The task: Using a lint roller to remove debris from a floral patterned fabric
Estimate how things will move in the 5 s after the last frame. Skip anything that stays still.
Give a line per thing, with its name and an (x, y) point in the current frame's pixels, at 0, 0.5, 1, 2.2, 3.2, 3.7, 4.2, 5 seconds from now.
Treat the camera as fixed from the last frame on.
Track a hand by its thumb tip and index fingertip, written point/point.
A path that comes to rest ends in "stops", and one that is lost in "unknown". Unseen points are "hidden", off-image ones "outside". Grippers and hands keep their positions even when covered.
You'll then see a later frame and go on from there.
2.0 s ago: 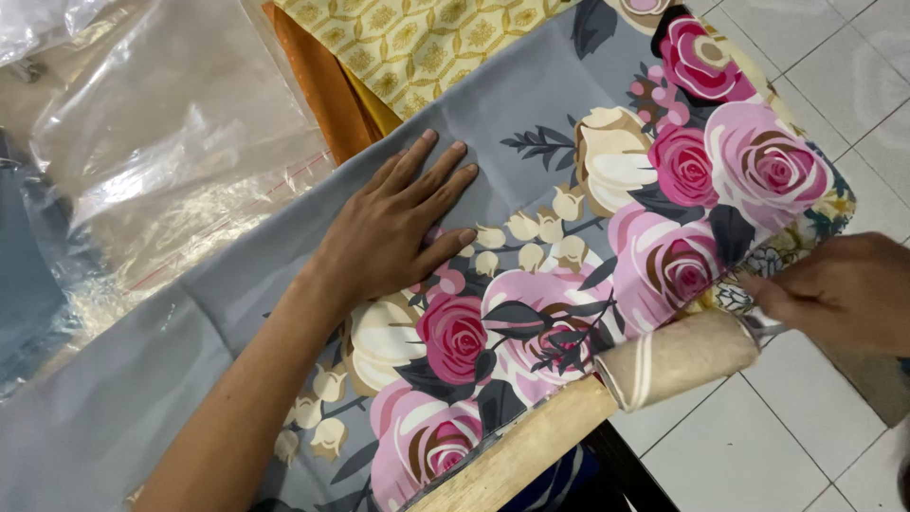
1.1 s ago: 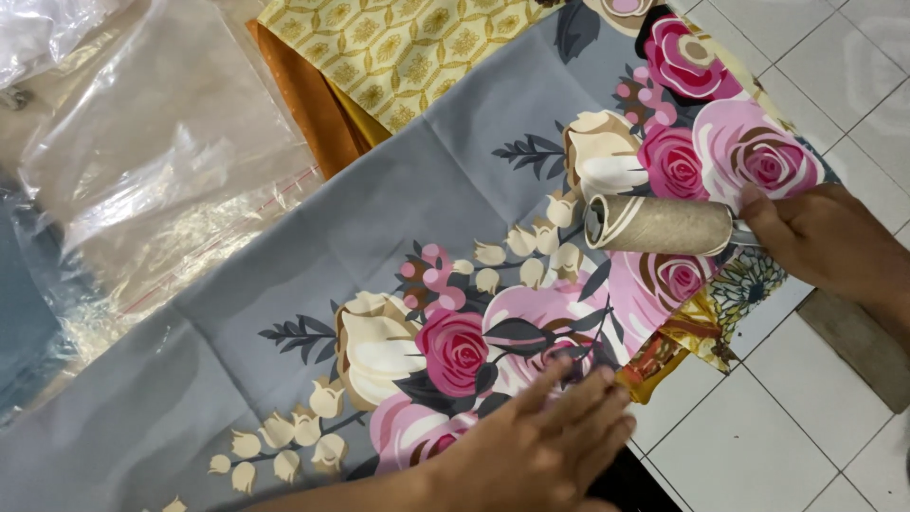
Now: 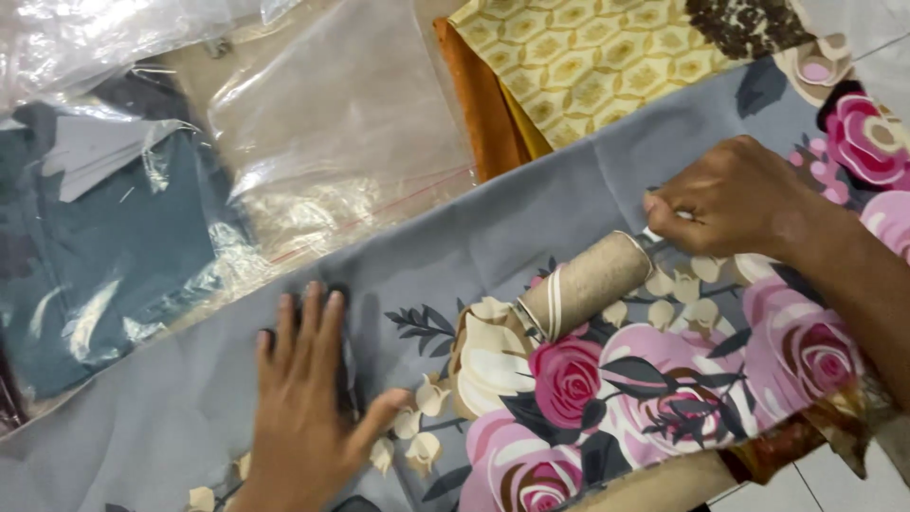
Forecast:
lint roller with white handle: (604, 274) (588, 168) (583, 193) (612, 132) (601, 147) (547, 191) (555, 277) (610, 303)
gray fabric with pink rose print: (355, 378) (355, 378) (336, 386) (333, 376) (348, 362) (352, 359) stops
left hand: (404, 397)/(333, 297) (356, 395)/(281, 309) (244, 336)/(227, 306) (347, 272)/(313, 274) (418, 217)/(417, 204) (431, 203)/(418, 203) stops
right hand: (656, 198)/(711, 226) (660, 131)/(699, 180) (651, 173)/(700, 209) (628, 188)/(664, 159) (626, 192)/(660, 165) (616, 218)/(642, 192) (632, 287)/(648, 267) (663, 300)/(678, 286)

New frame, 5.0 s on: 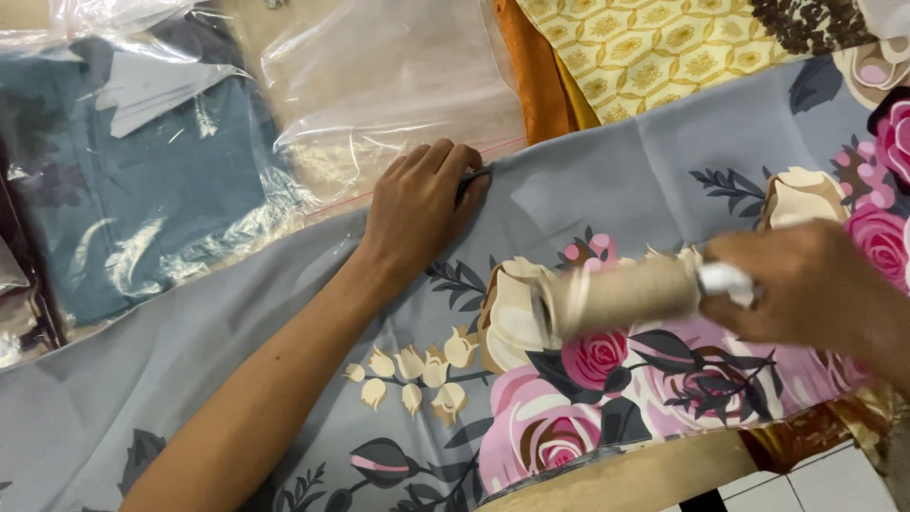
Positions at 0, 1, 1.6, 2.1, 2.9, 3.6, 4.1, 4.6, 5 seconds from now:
lint roller with white handle: (643, 292) (626, 233) (586, 146) (605, 267) (649, 362) (665, 451) (567, 352) (560, 286) (557, 238)
left hand: (483, 173)/(470, 171) (485, 169)/(466, 172) (472, 169)/(455, 183) (474, 176)/(452, 211) (478, 342)/(445, 356) (465, 447)/(467, 349) (361, 305)/(344, 257) (363, 303)/(335, 250) (362, 304)/(330, 260)
right hand: (698, 293)/(715, 280) (700, 183)/(744, 225) (658, 112)/(699, 163) (678, 261)/(710, 279) (736, 346)/(759, 366) (720, 394)/(747, 404) (622, 306)/(671, 325) (613, 246)/(659, 273) (612, 195)/(658, 221)

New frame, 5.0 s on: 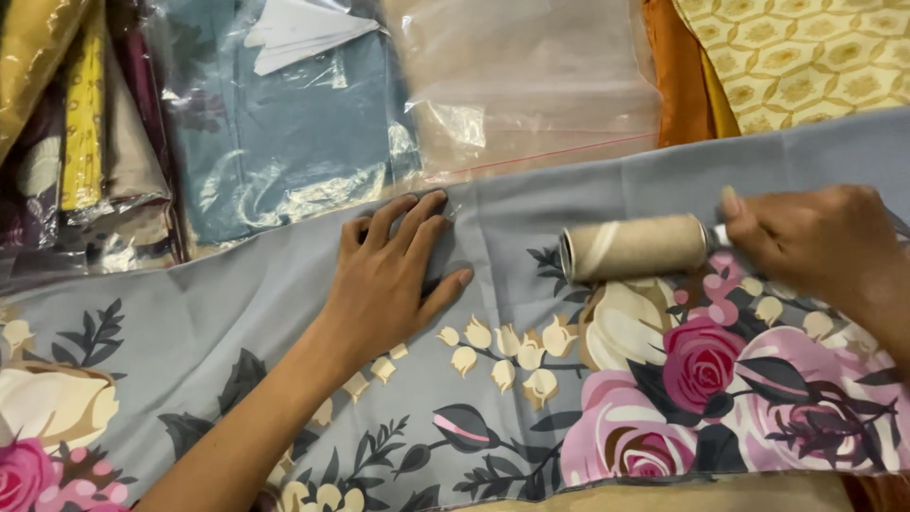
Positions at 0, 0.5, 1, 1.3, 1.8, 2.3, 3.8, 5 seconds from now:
lint roller with white handle: (655, 245) (663, 170) (626, 209) (624, 293) (639, 332) (603, 274) (633, 264) (606, 229)
left hand: (467, 273)/(443, 225) (463, 274)/(448, 202) (464, 274)/(452, 203) (466, 273)/(453, 201) (467, 278)/(451, 199) (488, 348)/(462, 239) (509, 422)/(497, 294) (254, 309)/(189, 257)
right hand: (730, 209)/(773, 244) (749, 151)/(777, 202) (686, 243)/(734, 253) (700, 315)/(681, 295) (722, 337)/(707, 335) (681, 322)/(670, 293) (720, 294)/(694, 267) (687, 268)/(673, 226)

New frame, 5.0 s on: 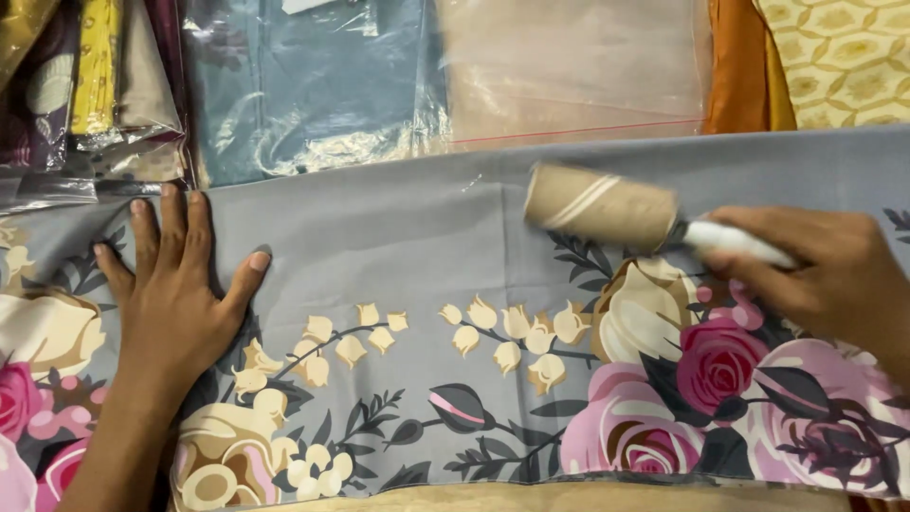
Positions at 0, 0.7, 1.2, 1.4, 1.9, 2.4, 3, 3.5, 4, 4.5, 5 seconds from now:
lint roller with white handle: (634, 216) (571, 181) (575, 177) (588, 172) (588, 192) (589, 179) (574, 197) (576, 172) (566, 192) (554, 203) (577, 200)
left hand: (259, 257)/(197, 196) (260, 258)/(198, 195) (260, 259)/(193, 193) (295, 234)/(278, 196) (502, 241)/(461, 138) (504, 248)/(433, 123) (505, 249)/(437, 123) (505, 247)/(437, 122) (508, 255)/(435, 119) (507, 253)/(432, 120) (449, 198)/(433, 116)
right hand: (715, 266)/(707, 220) (648, 219)/(646, 177) (653, 232)/(660, 196) (667, 225)/(674, 198) (671, 219)/(662, 218) (669, 218)/(673, 201) (651, 231)/(658, 202) (639, 212)/(656, 191) (643, 233)/(647, 205) (627, 238)/(645, 222) (653, 242)/(666, 221)

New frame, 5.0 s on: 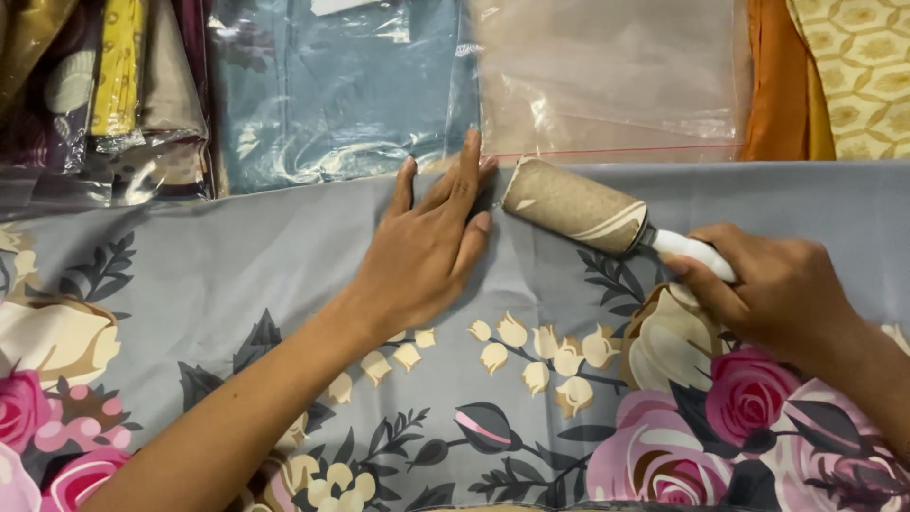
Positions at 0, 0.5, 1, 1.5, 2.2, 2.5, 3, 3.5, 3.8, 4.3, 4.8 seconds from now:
lint roller with white handle: (603, 219) (582, 370) (624, 326) (617, 466) (670, 435) (676, 321) (619, 200) (538, 352) (537, 492) (546, 309) (566, 186)
left hand: (482, 218)/(472, 136) (479, 219)/(495, 156) (482, 219)/(499, 157) (500, 230)/(496, 154) (525, 322)/(507, 164) (525, 325)/(510, 170) (348, 255)/(322, 180) (355, 258)/(333, 184) (356, 259)/(334, 183) (406, 354)/(374, 217) (407, 358)/(371, 212)
right hand: (682, 266)/(695, 245) (676, 412)/(678, 371) (721, 375)/(714, 345) (713, 485)/(693, 454) (747, 448)/(742, 428) (765, 341)/(752, 311) (696, 260)/(709, 235) (623, 395)/(631, 347) (617, 508)/(623, 462) (625, 339)/(627, 311) (642, 233)/(650, 214)

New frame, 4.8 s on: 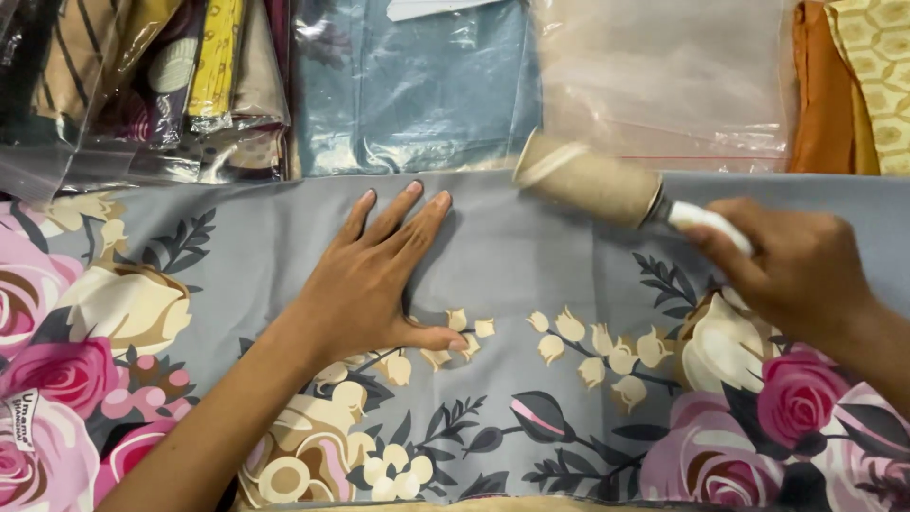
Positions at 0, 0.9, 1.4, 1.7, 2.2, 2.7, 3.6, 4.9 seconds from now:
lint roller with white handle: (620, 192) (575, 231) (547, 199) (518, 203) (490, 453) (554, 234) (522, 334) (629, 219)
left hand: (464, 347)/(444, 203) (464, 349)/(438, 196) (384, 220)/(355, 144) (382, 223)/(367, 158) (383, 221)/(377, 160) (411, 239)/(413, 199) (408, 240)/(412, 199) (431, 290)/(412, 194)
right hand: (697, 239)/(702, 222) (655, 260)/(657, 230) (614, 244)/(634, 218) (577, 254)/(605, 225) (572, 460)/(579, 416) (620, 295)/(639, 271) (596, 385)/(613, 340) (710, 260)/(717, 233)

